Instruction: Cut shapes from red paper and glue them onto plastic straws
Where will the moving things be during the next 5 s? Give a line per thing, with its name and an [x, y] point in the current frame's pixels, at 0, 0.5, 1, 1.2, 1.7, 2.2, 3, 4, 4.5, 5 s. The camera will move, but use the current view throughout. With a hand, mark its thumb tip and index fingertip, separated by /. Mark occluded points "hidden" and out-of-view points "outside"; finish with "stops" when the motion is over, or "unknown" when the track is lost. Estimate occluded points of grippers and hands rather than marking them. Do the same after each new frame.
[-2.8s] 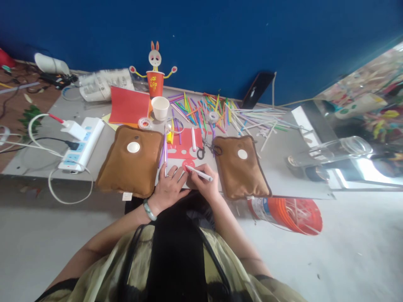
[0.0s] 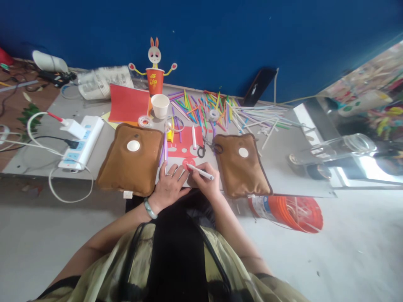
white marker pen: [201, 171] [202, 171] [202, 170] [202, 171] [205, 171] [210, 171] [208, 170] stops
right hand: [193, 169]/[196, 171] [194, 169]/[197, 171] [194, 169]/[197, 171] [194, 169]/[196, 171] [198, 168]/[200, 170] stops

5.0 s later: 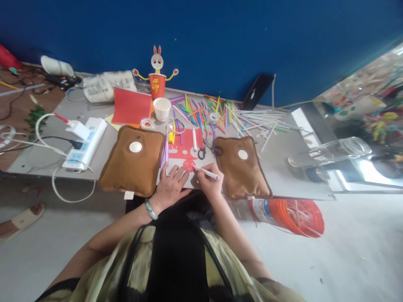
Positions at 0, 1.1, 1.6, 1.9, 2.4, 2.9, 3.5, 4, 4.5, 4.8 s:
white marker pen: [207, 172] [203, 132] [201, 133] [200, 134] stops
white marker pen with pink end: [195, 139] [195, 139] [188, 134] [194, 133] [212, 171] [204, 171] [203, 171] [203, 171] [208, 172] [209, 172]
right hand: [200, 169]/[202, 174] [205, 142]/[200, 135] [193, 139]/[194, 137] [195, 139]/[194, 131] [202, 166]/[203, 168] [197, 168]/[198, 171] [196, 169]/[196, 172] [196, 169]/[197, 172] [202, 168]/[203, 172] [202, 169]/[203, 172]

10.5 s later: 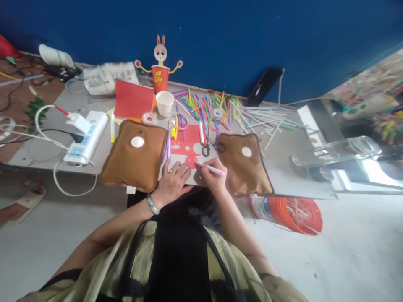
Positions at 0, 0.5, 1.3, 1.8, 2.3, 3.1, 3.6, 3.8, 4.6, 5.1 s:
white marker pen with pink end: [212, 169] [211, 169] [211, 168] [212, 169] [212, 168] [211, 168] [212, 168] [222, 171] [218, 144] [215, 167]
right hand: [203, 165]/[205, 168] [203, 165]/[205, 169] [203, 165]/[204, 168] [204, 165]/[206, 169] [204, 165]/[205, 168] [204, 165]/[205, 167] [206, 164]/[207, 167] [215, 164]/[217, 164] [220, 151]/[213, 142] [207, 163]/[209, 165]

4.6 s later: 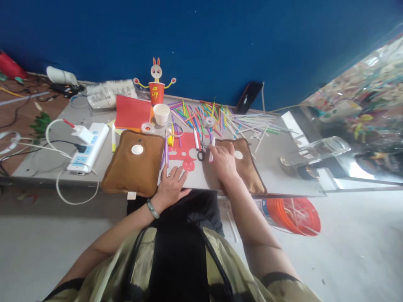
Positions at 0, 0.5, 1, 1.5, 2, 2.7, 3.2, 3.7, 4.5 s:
white marker pen with pink end: [212, 149] [210, 170] [207, 169] [207, 170] [207, 170] [208, 170] [209, 170] [210, 173] [202, 170]
right hand: [214, 156]/[207, 147] [203, 167]/[204, 169] [199, 167]/[201, 170] [201, 167]/[202, 170] [201, 168]/[202, 171] [200, 167]/[202, 170] [202, 167]/[203, 171] [203, 168]/[204, 168] [196, 167]/[197, 170]

